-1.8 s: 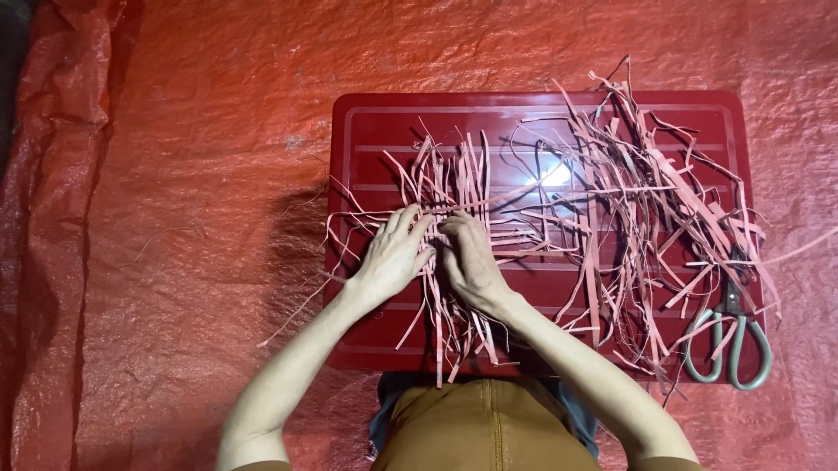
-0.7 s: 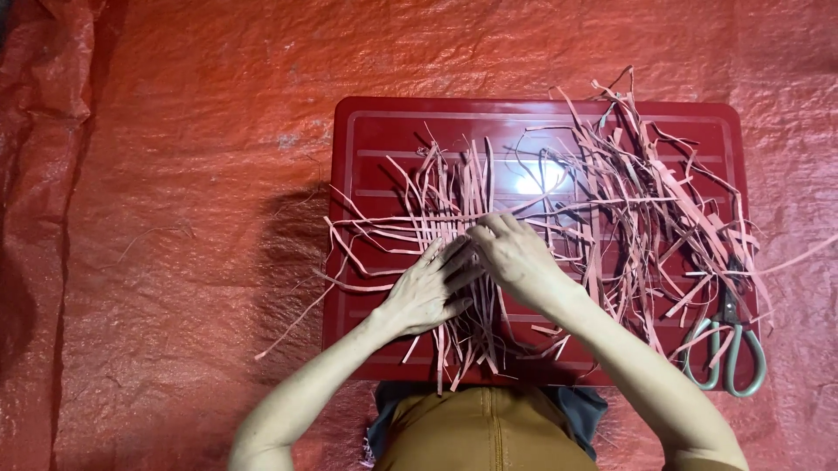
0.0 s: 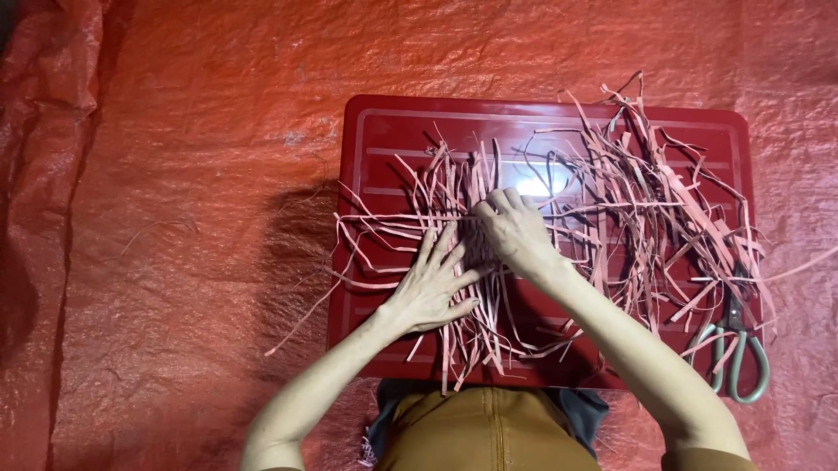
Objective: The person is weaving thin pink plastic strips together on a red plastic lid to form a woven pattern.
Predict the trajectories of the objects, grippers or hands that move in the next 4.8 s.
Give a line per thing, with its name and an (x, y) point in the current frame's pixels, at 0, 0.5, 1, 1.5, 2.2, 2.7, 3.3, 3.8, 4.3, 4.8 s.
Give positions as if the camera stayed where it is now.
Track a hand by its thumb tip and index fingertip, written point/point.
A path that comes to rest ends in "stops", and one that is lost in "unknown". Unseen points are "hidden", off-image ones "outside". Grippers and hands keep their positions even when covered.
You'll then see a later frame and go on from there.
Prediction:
thin pink plastic strip: (461, 218) (473, 219) (473, 219) (463, 214) (448, 202) (427, 181) (429, 187) (431, 155) (440, 144) (438, 190)
left hand: (478, 305)/(481, 275) (463, 260)/(455, 225) (464, 272)/(461, 229) (478, 281)/(468, 235) (479, 280)/(471, 232) (477, 281)/(465, 237) stops
right hand: (487, 223)/(487, 216) (486, 269)/(477, 251) (487, 273)/(475, 252) (484, 218)/(483, 210) (457, 207)/(453, 201) (444, 202)/(450, 206) (441, 204)/(444, 210) (435, 198)/(443, 202) (438, 184)/(448, 183) (441, 226)/(449, 225)

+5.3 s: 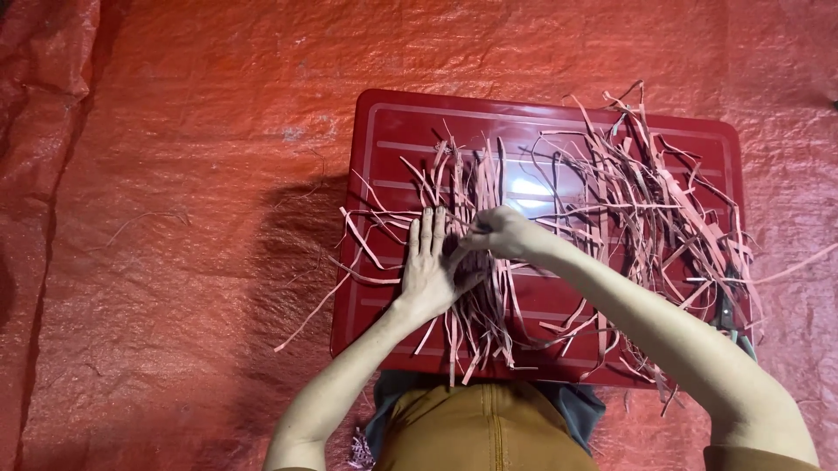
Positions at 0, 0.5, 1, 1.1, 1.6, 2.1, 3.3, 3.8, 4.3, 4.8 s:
thin pink plastic strip: (466, 228) (470, 224) (476, 205) (478, 206) (475, 213) (475, 200) (484, 207) (486, 204) (485, 201) (467, 197)
left hand: (486, 279)/(468, 246) (485, 279)/(473, 238) (487, 277)/(477, 231) (485, 277)/(476, 232) (489, 281)/(477, 233) (487, 279)/(480, 233) (488, 280)/(479, 233) (487, 274)/(480, 231) (487, 281)/(472, 237) (494, 282)/(478, 238)
right hand: (468, 249)/(478, 250) (471, 239)/(475, 245) (486, 190)/(483, 202) (486, 200)/(485, 215) (479, 223)/(485, 227) (475, 215)/(481, 210) (506, 219)/(498, 205) (493, 218)/(488, 212) (473, 213)/(466, 203) (472, 216)/(459, 210)

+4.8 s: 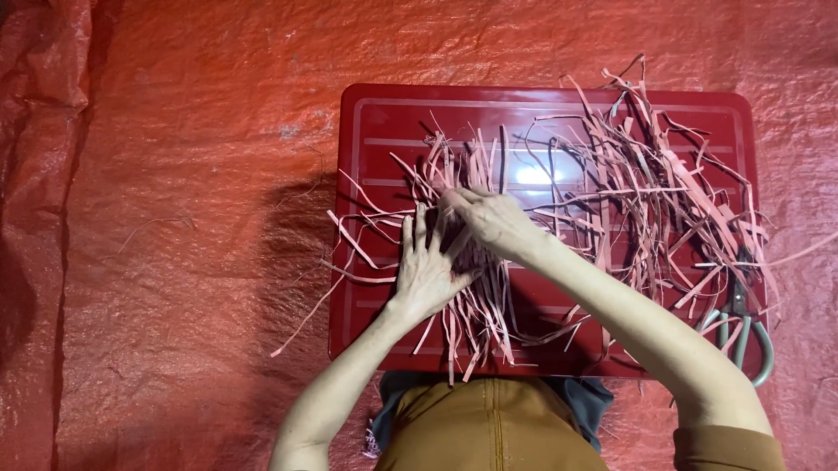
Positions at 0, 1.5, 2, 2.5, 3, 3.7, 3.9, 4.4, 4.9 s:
thin pink plastic strip: (453, 191) (458, 145) (467, 145) (466, 142) (466, 139) (467, 137) (464, 136) (471, 157) (470, 201)
right hand: (459, 211)/(447, 205) (469, 186)/(460, 160) (468, 184)/(464, 163) (465, 186)/(463, 167) (456, 166)/(457, 154) (461, 172)/(464, 157) (453, 165)/(456, 158) (468, 185)/(470, 168) (471, 221)/(483, 212)

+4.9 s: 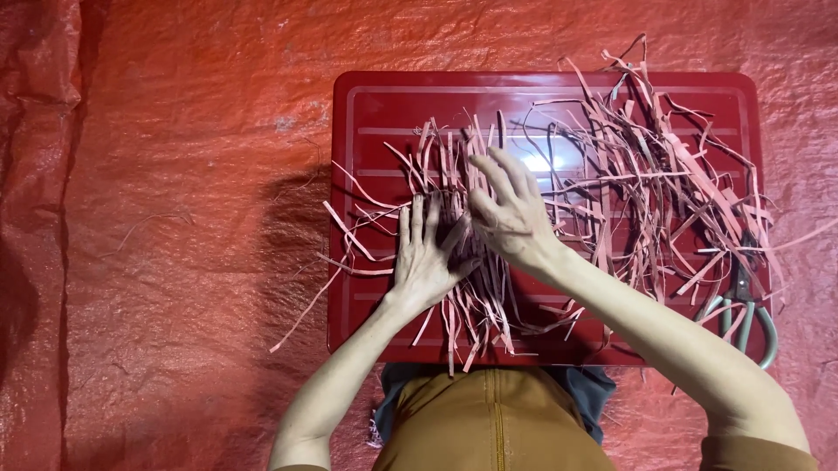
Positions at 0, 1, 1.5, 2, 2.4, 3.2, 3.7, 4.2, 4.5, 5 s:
left hand: (482, 265)/(469, 220) (477, 263)/(466, 219) (484, 268)/(467, 220) (478, 265)/(464, 220) (474, 267)/(463, 223) (486, 265)/(455, 204) (475, 249)/(456, 209) (447, 216)/(452, 211) (445, 222)/(452, 204) (448, 219)/(453, 196)
right hand: (467, 211)/(478, 202) (483, 226)/(473, 220) (468, 206)/(470, 195) (467, 201)/(468, 202) (469, 199)/(467, 201) (467, 202)/(461, 196) (453, 204)/(455, 192) (449, 211)/(448, 201) (454, 215)/(449, 200) (491, 196)/(489, 191)

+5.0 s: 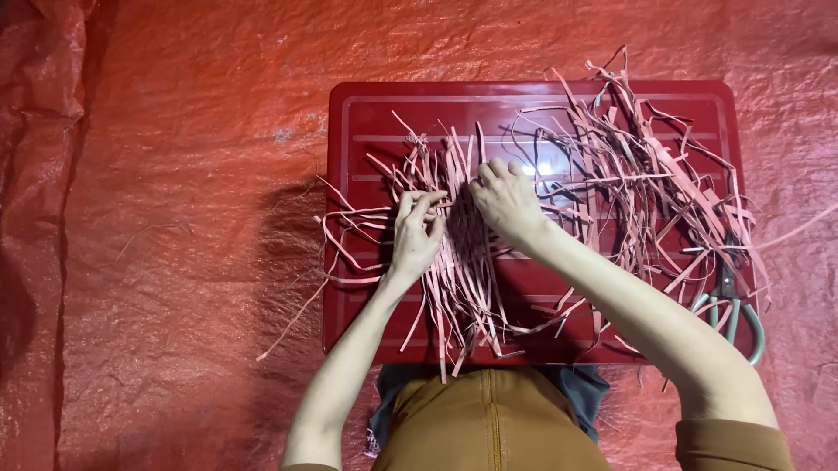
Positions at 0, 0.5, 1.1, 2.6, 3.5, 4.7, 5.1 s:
left hand: (440, 219)/(445, 196) (438, 217)/(430, 222) (432, 206)/(438, 204) stops
right hand: (481, 196)/(479, 191) (434, 215)/(418, 199) (455, 209)/(452, 208) (446, 207)/(447, 191) (449, 183)/(456, 201) (453, 185)/(446, 174) (451, 182)/(440, 172)

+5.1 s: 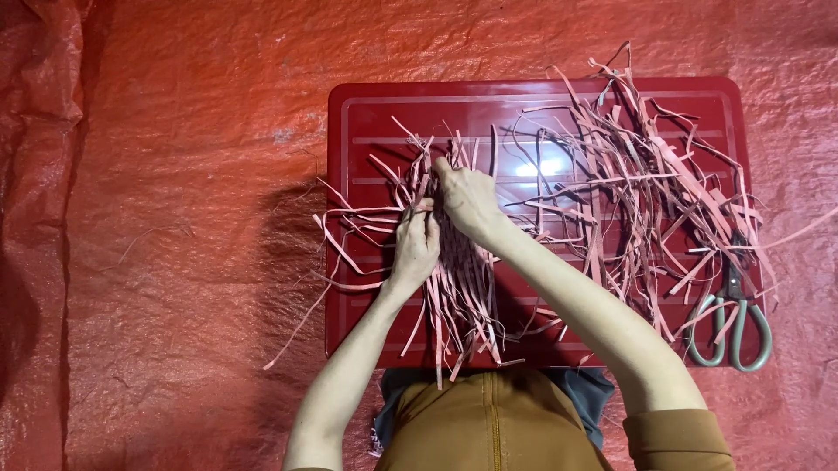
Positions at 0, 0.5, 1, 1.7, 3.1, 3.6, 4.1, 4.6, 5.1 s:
thin pink plastic strip: hidden (442, 201) (446, 209) (468, 205) hidden hidden (463, 210) stops
left hand: (433, 218)/(437, 207) (432, 221)/(440, 203) (436, 224)/(449, 207) (450, 220)/(456, 203) (437, 221)/(440, 211) (444, 214)/(443, 209) (449, 217)/(453, 211) (452, 221)/(456, 219) (451, 212)/(453, 215)
right hand: (452, 185)/(441, 174) (459, 200)/(452, 192) (459, 222)/(454, 214) (479, 214)/(473, 204) (457, 185)/(454, 182) (443, 179)/(444, 180) (474, 239)/(477, 238) (482, 216)/(461, 198) (482, 238)/(472, 223)

